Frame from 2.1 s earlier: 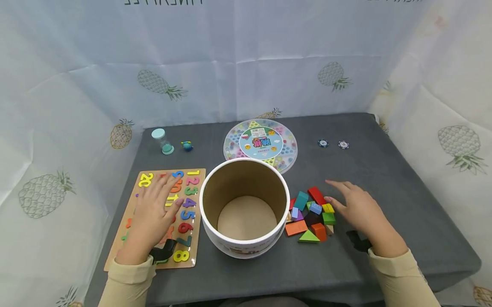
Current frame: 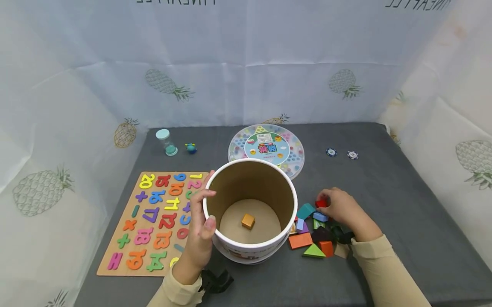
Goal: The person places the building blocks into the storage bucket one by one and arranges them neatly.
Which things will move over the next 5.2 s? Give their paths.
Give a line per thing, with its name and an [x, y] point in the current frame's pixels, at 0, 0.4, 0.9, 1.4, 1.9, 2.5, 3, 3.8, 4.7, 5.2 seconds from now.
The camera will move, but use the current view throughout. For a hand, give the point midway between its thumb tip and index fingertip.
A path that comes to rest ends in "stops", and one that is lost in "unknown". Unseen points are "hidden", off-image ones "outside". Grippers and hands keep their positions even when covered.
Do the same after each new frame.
red rectangular block: [321, 203] [309, 178] [228, 228] stops
plain green block: [337, 232] [337, 232] [337, 232] [337, 231] [303, 187] [250, 202] stops
dark brown block: [320, 232] [320, 232] [320, 232] [320, 232] [320, 232] [320, 232] [316, 232] [237, 213] stops
natural wood triangular block: [341, 250] [341, 250] [341, 250] [341, 250] [341, 250] [341, 250] hidden hidden [336, 249] [278, 188]
right hand: [320, 207] [308, 181] [312, 191] [332, 236] [304, 191] [322, 225] [316, 236] [282, 186] [334, 247] [283, 200]

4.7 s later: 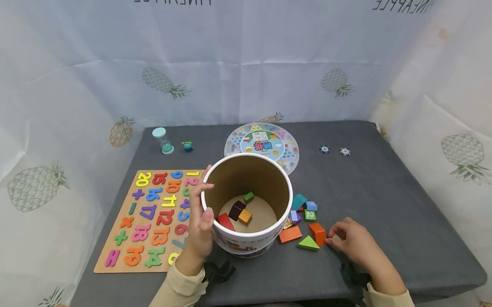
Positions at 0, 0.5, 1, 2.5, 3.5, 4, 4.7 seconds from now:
natural wood triangular block: [331, 241] [274, 181] [254, 207] stops
blue number block: [311, 206] hidden hidden [302, 189] [260, 221] stops
teal block: [298, 201] [298, 201] [298, 201] [298, 201] [300, 194] [279, 178] [243, 227]
right hand: [329, 239] [280, 190] [303, 197] [297, 192] [298, 195] [289, 171] [317, 210]

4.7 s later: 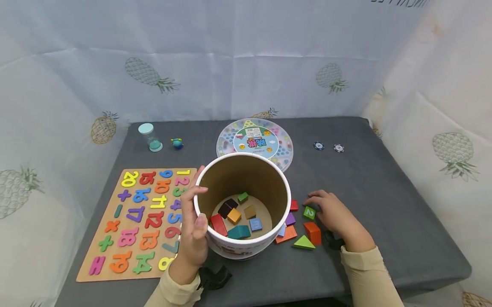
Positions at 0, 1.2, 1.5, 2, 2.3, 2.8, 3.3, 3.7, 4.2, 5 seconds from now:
green number block: [310, 212] [238, 199] stops
orange triangular block: [313, 233] [313, 233] [313, 233] [320, 222] [312, 186] [245, 212] stops
lime green triangular block: [304, 243] [304, 243] [304, 243] [304, 243] [304, 243] [304, 243] [304, 236] [308, 233] [276, 191] [252, 237]
right hand: [313, 209] [290, 195] [306, 223] [313, 224] [310, 188] [300, 199] [301, 239] [305, 236] [275, 193] [279, 231]

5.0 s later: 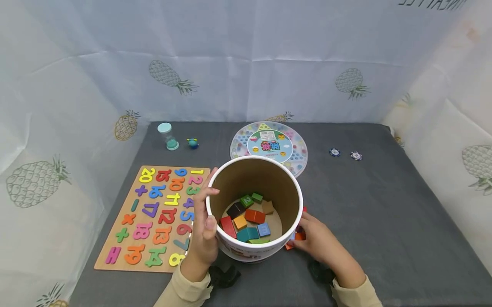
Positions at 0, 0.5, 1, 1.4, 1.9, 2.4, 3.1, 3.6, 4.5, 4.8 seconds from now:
lavender block: [293, 236] [300, 188] [256, 230] stops
red rectangular block: [305, 210] [305, 210] [305, 210] [304, 212] [292, 179] [268, 215] stops
purple block: [301, 225] [301, 225] [301, 225] [301, 225] [301, 225] [301, 225] [294, 195] [268, 229] stops
wooden picture tile block: hidden hidden hidden hidden [293, 234] [293, 234] [293, 234] [293, 234] [279, 205] [266, 237]
right hand: [288, 237] [298, 193] unknown

